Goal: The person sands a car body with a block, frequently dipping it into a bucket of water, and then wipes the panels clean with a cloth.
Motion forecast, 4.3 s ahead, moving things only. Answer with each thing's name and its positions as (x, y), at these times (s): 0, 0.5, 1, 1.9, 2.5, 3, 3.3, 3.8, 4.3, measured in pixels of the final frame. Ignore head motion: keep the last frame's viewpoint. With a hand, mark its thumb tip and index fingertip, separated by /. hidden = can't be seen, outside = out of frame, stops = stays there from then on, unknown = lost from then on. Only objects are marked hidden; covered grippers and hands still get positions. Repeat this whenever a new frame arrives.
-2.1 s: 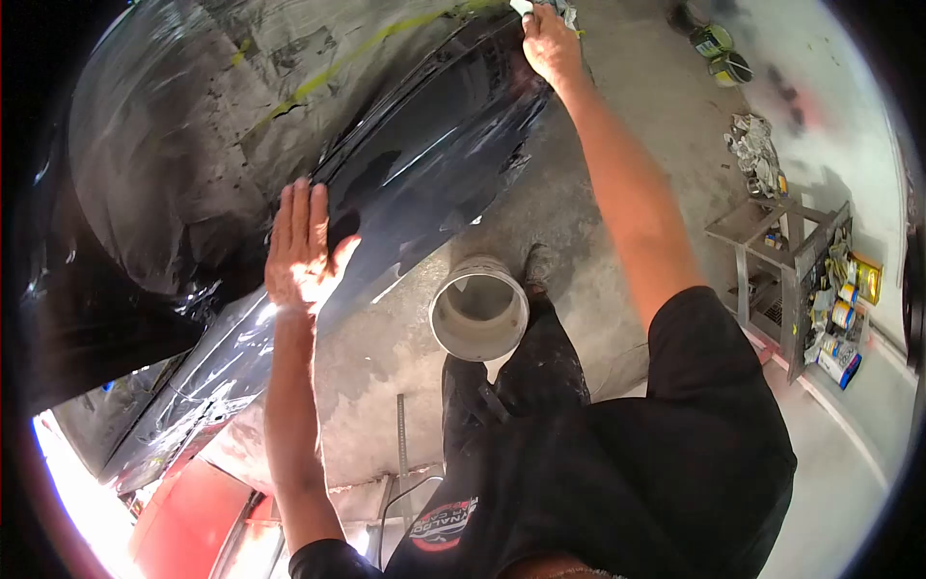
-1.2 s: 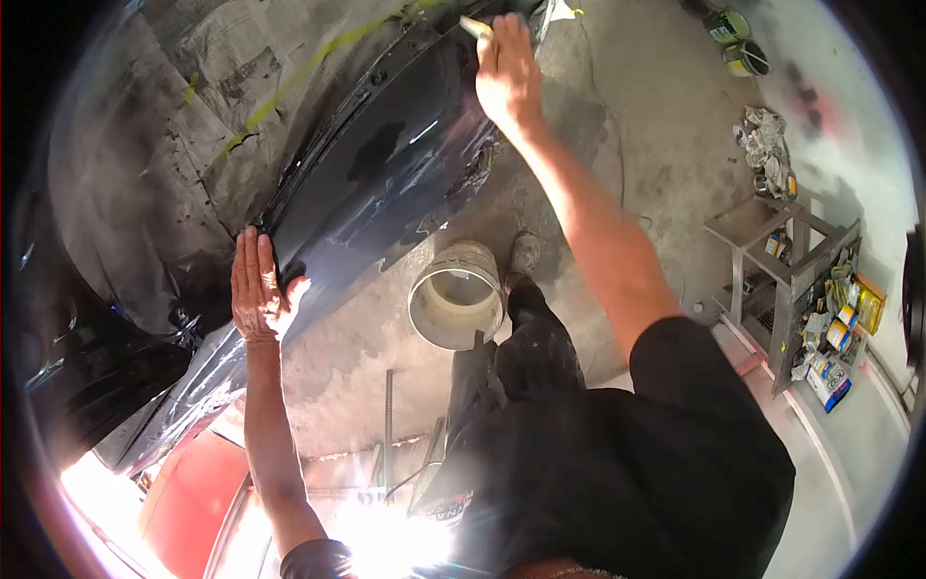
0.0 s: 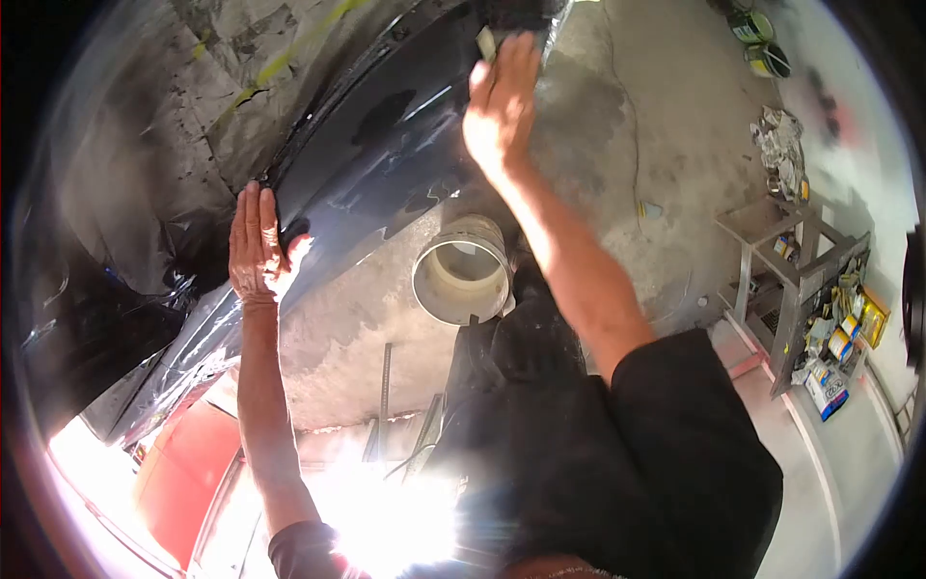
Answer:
sanding block wrapped in grey sandpaper: (491, 46) (435, 90) (395, 143) (330, 214) (255, 382) (254, 397) hidden hidden hidden
left hand: (307, 229)/(266, 185) (308, 229)/(265, 187) (305, 236)/(262, 191) (235, 331)/(199, 323) (297, 388)/(296, 360) (255, 407)/(250, 396) (250, 316)/(239, 340) (252, 346)/(260, 350) (258, 332)/(258, 348)
right hand: (476, 75)/(497, 52) (429, 114)/(458, 74) (403, 148)/(410, 99) (361, 226)/(313, 220) (260, 388)/(246, 374) (195, 413)/(183, 414) (178, 390)/(159, 404) (172, 386)/(161, 403) (178, 385)/(163, 391)

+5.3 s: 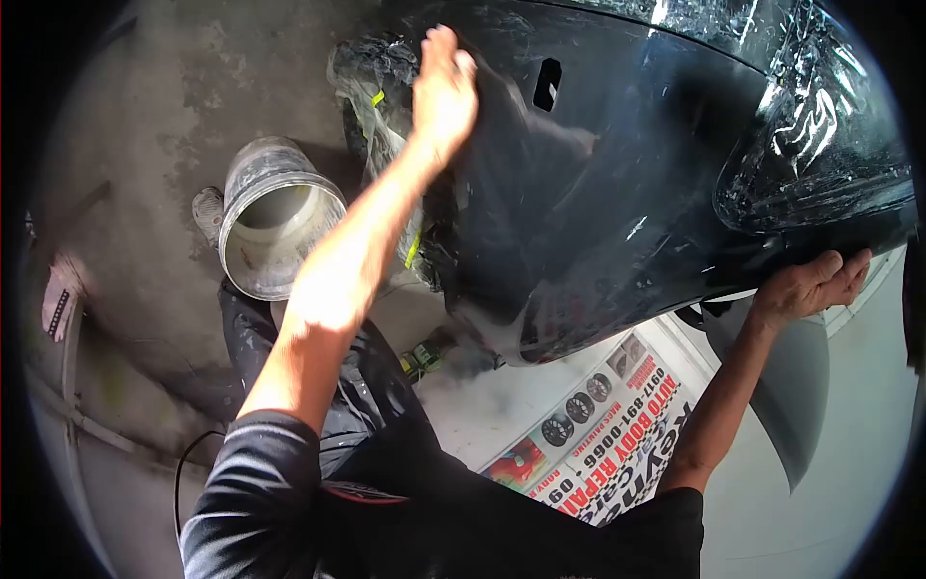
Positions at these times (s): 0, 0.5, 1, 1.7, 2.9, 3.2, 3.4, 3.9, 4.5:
sanding block wrapped in grey sandpaper: hidden (502, 37) (524, 5) hidden hidden hidden hidden hidden (474, 172)
left hand: (467, 57)/(445, 30) (529, 84)/(512, 36) (540, 47)/(546, 9) outside outside outside/(384, 2) outside/(389, 3) (435, 48)/(420, 23) (506, 205)/(482, 152)
right hand: (836, 253)/(867, 251) (838, 255)/(867, 248) (837, 250)/(867, 250) (841, 253)/(859, 246) (841, 274)/(863, 267) (827, 284)/(858, 275) (830, 268)/(857, 258) (823, 268)/(856, 260) (840, 252)/(858, 240)

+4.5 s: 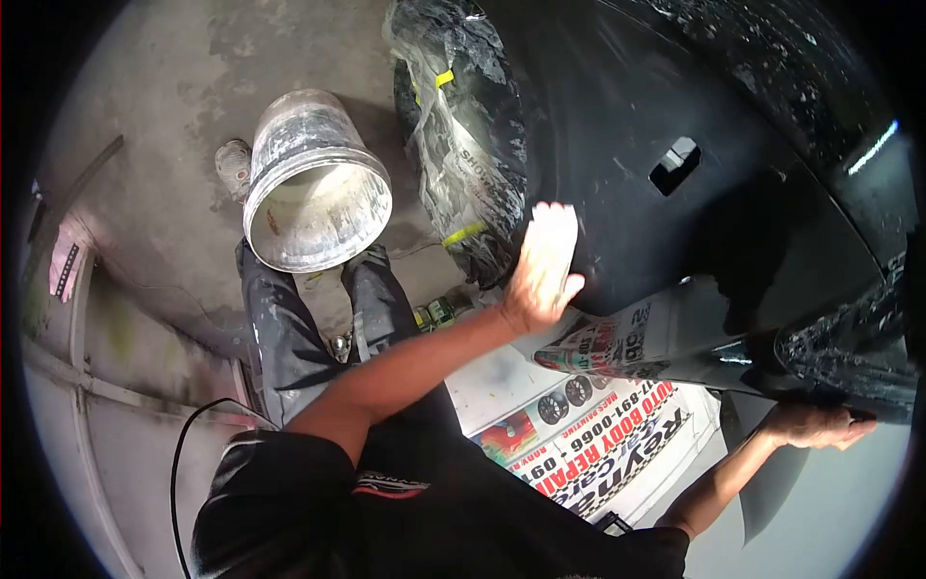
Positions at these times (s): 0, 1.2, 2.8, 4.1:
sanding block wrapped in grey sandpaper: (554, 214) (494, 311) (585, 328) (526, 316)
left hand: (581, 259)/(569, 194) (510, 323)/(503, 309) (590, 332)/(601, 328) (532, 336)/(529, 321)
right hand: (852, 419)/(872, 404) (860, 404)/(874, 415) (879, 384)/(894, 403) (840, 405)/(863, 425)

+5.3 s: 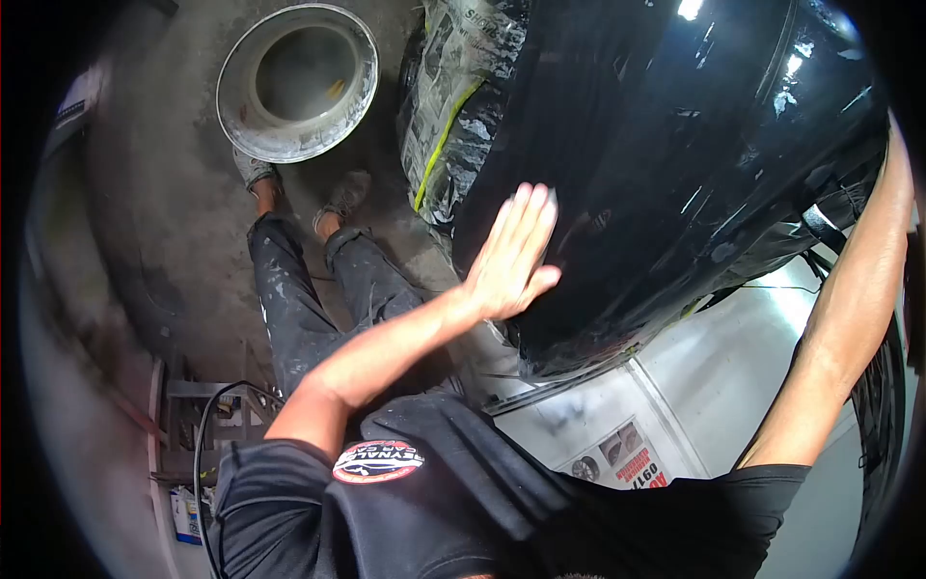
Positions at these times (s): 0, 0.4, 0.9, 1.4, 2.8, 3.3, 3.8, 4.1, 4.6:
sanding block wrapped in grey sandpaper: (544, 200) (580, 192) (636, 182) (695, 174) hidden hidden (579, 80) (519, 235) outside
left hand: (558, 276)/(545, 204) (656, 67)/outside (673, 104)/(662, 36) (661, 210)/(718, 180) unknown

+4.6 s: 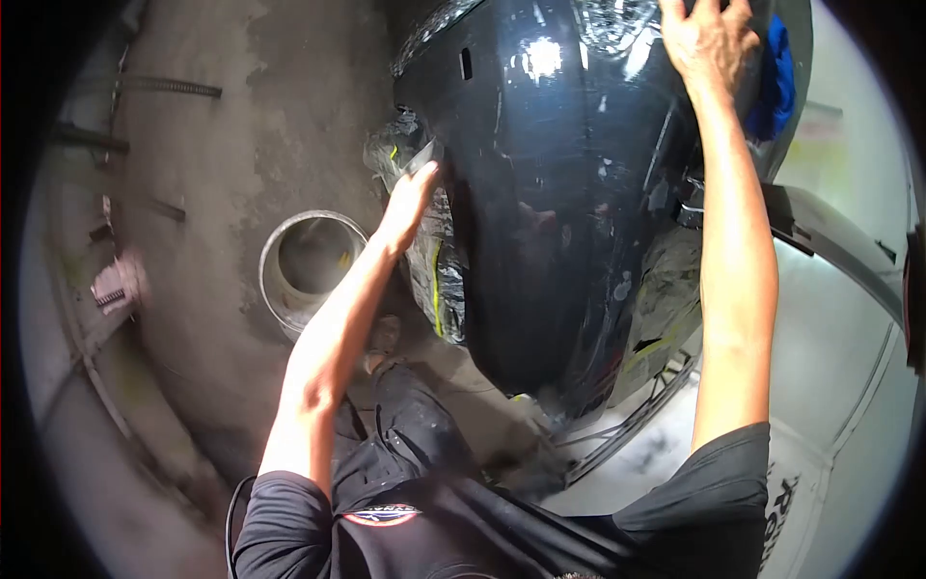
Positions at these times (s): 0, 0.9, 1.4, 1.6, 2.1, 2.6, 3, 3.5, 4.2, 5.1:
sanding block wrapped in grey sandpaper: (424, 159) (298, 334) (275, 299) (260, 290) (256, 274) (302, 264) (203, 205) (199, 174) hidden hidden
left hand: (429, 170)/(436, 168) (285, 343)/(295, 316) (285, 311)/(279, 288) (259, 298)/(259, 281) (261, 291)/(264, 262) (304, 291)/(316, 259) (198, 229)/(201, 211) (199, 189)/(211, 170) (238, 49)/(247, 40) unknown
right hand: outside outside outside outside outside (690, 1)/outside (690, 3)/outside (692, 2)/outside outside unknown

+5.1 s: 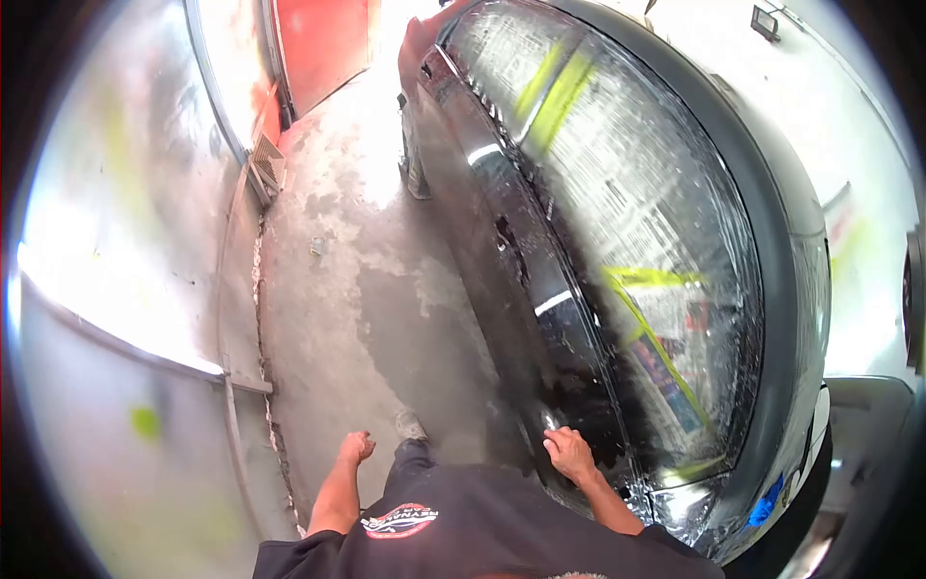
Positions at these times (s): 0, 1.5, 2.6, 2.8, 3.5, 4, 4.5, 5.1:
yellow-green cloth: hidden hidden outside outside outside (398, 62) (421, 20) (483, 0)
left hand: (372, 442)/(367, 434) (320, 153)/(319, 156) outside outside outside (404, 31)/(405, 35) (413, 3)/(415, 6) outside
right hand: (549, 441)/(547, 432) (413, 156)/(412, 157) (416, 95)/(422, 101) (407, 89)/(413, 94) (373, 98)/(377, 104) (390, 65)/(401, 78) (430, 16)/(436, 18) outside

